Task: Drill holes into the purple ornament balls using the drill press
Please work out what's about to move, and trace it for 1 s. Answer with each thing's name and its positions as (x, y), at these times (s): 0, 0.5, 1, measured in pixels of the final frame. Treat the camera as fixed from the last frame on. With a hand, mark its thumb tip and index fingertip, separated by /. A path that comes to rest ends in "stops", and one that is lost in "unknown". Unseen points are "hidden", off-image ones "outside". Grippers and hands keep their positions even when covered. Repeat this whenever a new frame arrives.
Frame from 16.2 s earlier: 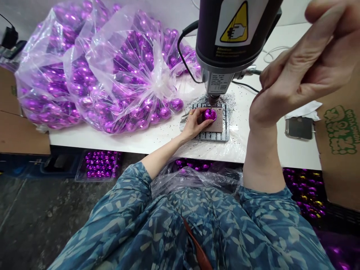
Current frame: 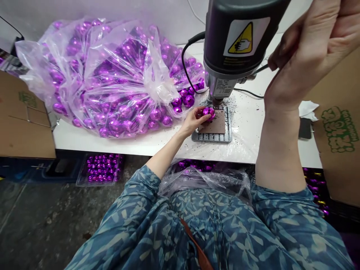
left hand: (211, 115)/(208, 108) (214, 124)/(213, 112) (215, 125)/(212, 112)

